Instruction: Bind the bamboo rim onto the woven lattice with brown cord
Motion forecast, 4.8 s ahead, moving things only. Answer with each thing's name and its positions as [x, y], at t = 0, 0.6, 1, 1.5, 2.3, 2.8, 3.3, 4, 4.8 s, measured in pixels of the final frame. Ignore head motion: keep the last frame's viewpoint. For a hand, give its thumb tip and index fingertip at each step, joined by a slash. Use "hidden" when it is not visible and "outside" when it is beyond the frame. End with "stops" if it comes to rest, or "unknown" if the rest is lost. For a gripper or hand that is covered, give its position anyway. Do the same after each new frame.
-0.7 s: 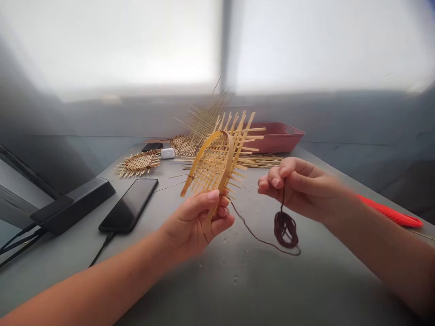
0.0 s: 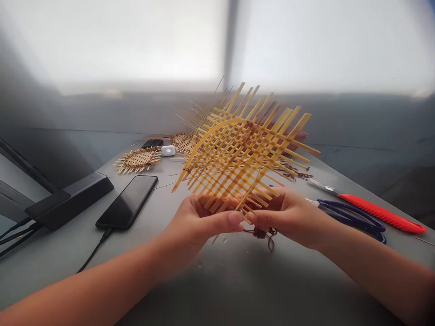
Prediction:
woven bamboo lattice with curved rim: [235, 158] [234, 156] [231, 154] [226, 152] [216, 152] [215, 151] [241, 169] [246, 176] [230, 168]
brown cord bundle: [262, 233] [263, 233] [262, 234] [262, 232] [263, 227] [260, 236] [247, 234] [243, 240] [238, 246]
left hand: [246, 217]/[239, 220] [244, 211]/[238, 216] [241, 213]/[234, 217] [241, 211]/[225, 217] [235, 198]/[213, 212] [233, 198]/[225, 200] [239, 215]/[235, 216] [242, 216]/[244, 223] [243, 211]/[224, 219]
right hand: [245, 221]/[248, 220] [248, 229]/[249, 219] [251, 231]/[251, 220] [250, 226]/[250, 220] [244, 206]/[238, 209] [261, 209]/[249, 215] [252, 211]/[248, 217] [250, 210]/[248, 221] [313, 146]/[312, 152]

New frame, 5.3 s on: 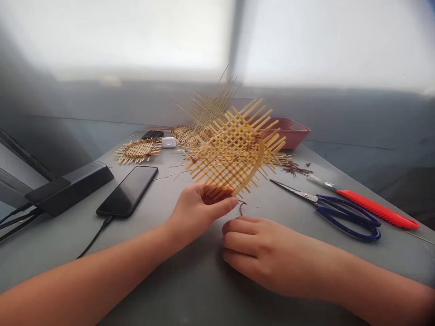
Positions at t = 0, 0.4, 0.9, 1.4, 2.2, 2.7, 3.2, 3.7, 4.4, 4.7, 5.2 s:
woven bamboo lattice with curved rim: [231, 154] [237, 157] [240, 157] [238, 157] [242, 157] [231, 139] [240, 148] [240, 153] [244, 153] [246, 157] [240, 154]
brown cord bundle: [241, 213] [231, 256] [239, 226] [249, 223] [243, 223] [232, 217] [235, 234] [229, 234] stops
left hand: [243, 200]/[226, 206] [243, 205]/[236, 213] [243, 203]/[235, 204] [243, 206]/[224, 202] [242, 207]/[237, 202] [244, 199]/[231, 202] [246, 205]/[248, 203] [243, 209]/[245, 209] [243, 210]/[244, 211] [247, 214]/[247, 212] [248, 206]/[242, 207]
right hand: [231, 258]/[237, 273] [248, 229]/[251, 238] [247, 204]/[237, 207] [258, 198]/[256, 209] [248, 203]/[245, 213] [311, 146]/[310, 172] [243, 200]/[247, 211] [244, 192]/[251, 202] [245, 206]/[249, 211] [245, 205]/[247, 210] [260, 181]/[260, 186]

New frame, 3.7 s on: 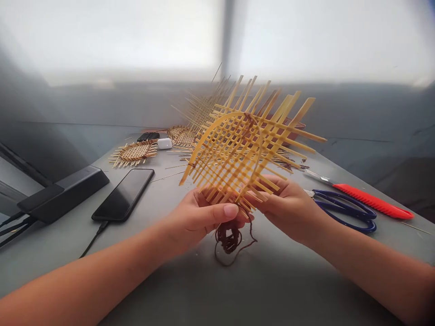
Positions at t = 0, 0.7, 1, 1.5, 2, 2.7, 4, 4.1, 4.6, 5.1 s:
woven bamboo lattice with curved rim: [237, 152] [240, 153] [243, 157] [236, 153] [233, 156] [233, 155] [230, 152] [229, 151] stops
brown cord bundle: [229, 236] [228, 233] [228, 236] [227, 236] [236, 226] [234, 232] [243, 216] [245, 214] [246, 207] [245, 207]
left hand: [242, 210]/[244, 209] [242, 212]/[243, 212] [247, 215]/[246, 213] [247, 208]/[241, 208] [245, 205]/[238, 204] [242, 201]/[235, 202] [243, 197]/[239, 197] [244, 196]/[242, 193] [240, 195]/[244, 191] [242, 195]/[243, 196]
right hand: [243, 193]/[250, 203] [244, 207]/[248, 211] [243, 206]/[246, 210] [258, 180]/[259, 185] [259, 168]/[262, 168] [248, 177]/[260, 187] [264, 154]/[256, 169] [268, 147]/[261, 161] [261, 187]/[255, 178] [267, 155]/[261, 162]

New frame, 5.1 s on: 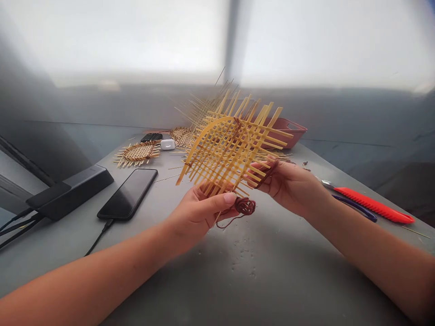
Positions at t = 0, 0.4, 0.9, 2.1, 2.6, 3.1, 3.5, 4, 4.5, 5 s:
woven bamboo lattice with curved rim: [228, 152] [232, 152] [221, 145] hidden [235, 153] [219, 150] [224, 149] [228, 150] stops
brown cord bundle: [245, 206] [247, 210] [243, 197] [241, 227] [243, 229] [240, 233] [232, 234] [228, 229] [231, 226] [236, 214]
right hand: [266, 157]/[260, 164] [272, 163]/[274, 165] [265, 182]/[263, 180] [253, 199]/[249, 202] [256, 202]/[258, 211] [264, 207]/[262, 218] [238, 198]/[234, 187] [263, 160]/[275, 170] [254, 170]/[266, 185] [266, 171]/[275, 184]

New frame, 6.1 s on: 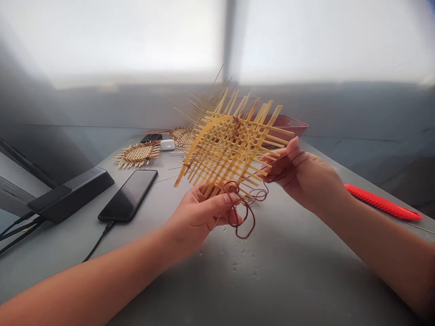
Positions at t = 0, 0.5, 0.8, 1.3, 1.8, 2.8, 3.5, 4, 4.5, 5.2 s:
woven bamboo lattice with curved rim: [226, 151] [225, 152] [226, 153] [227, 153] [231, 152] [235, 161] [232, 166] [216, 163] [227, 171] [226, 172]
brown cord bundle: [245, 206] [245, 216] [248, 217] [243, 202] [253, 199] [263, 207] [261, 208] [255, 211] [258, 212] [260, 211]
left hand: [244, 195]/[234, 198] [243, 194]/[234, 197] [244, 194]/[235, 199] [244, 197]/[238, 200] [246, 201]/[237, 206] [242, 200]/[241, 199] [242, 200]/[244, 207] [244, 202]/[243, 198] stops
right hand: [286, 136]/[266, 160] [247, 185]/[260, 193] [248, 202]/[257, 204] [284, 143]/[307, 180] [271, 174]/[286, 188] [254, 198]/[252, 205] [249, 203]/[254, 213] [240, 196]/[242, 204] [238, 203]/[240, 205] [241, 201]/[250, 206]

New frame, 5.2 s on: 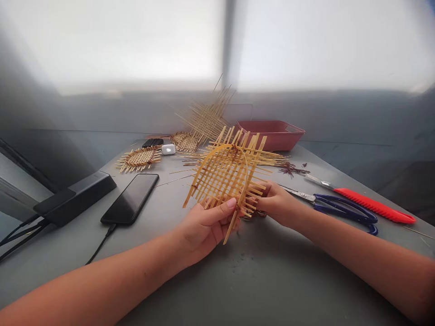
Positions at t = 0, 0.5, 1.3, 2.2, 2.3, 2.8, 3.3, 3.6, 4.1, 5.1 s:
woven bamboo lattice with curved rim: [224, 177] [224, 176] [208, 164] [228, 177] [228, 177] [231, 177] [232, 175] [230, 177] [243, 181] [190, 159]
brown cord bundle: [257, 214] [257, 214] [249, 211] [254, 219] [254, 218] [259, 227] [261, 225] [261, 223] [259, 238] [227, 241]
left hand: [241, 200]/[242, 203] [242, 202]/[244, 204] [226, 185]/[223, 191] [244, 207]/[234, 216] [244, 206]/[238, 212] [247, 206]/[239, 218] [249, 205]/[241, 214] [244, 208]/[249, 212] [245, 212]/[246, 210] [211, 176]/[212, 180]
right hand: [239, 204]/[247, 209] [238, 204]/[246, 206] [240, 200]/[245, 204] [255, 202]/[248, 212] [258, 199]/[250, 213] [261, 208]/[256, 229] [265, 205]/[253, 219] [263, 202]/[253, 213] [257, 212]/[251, 228] [233, 252]/[225, 261]

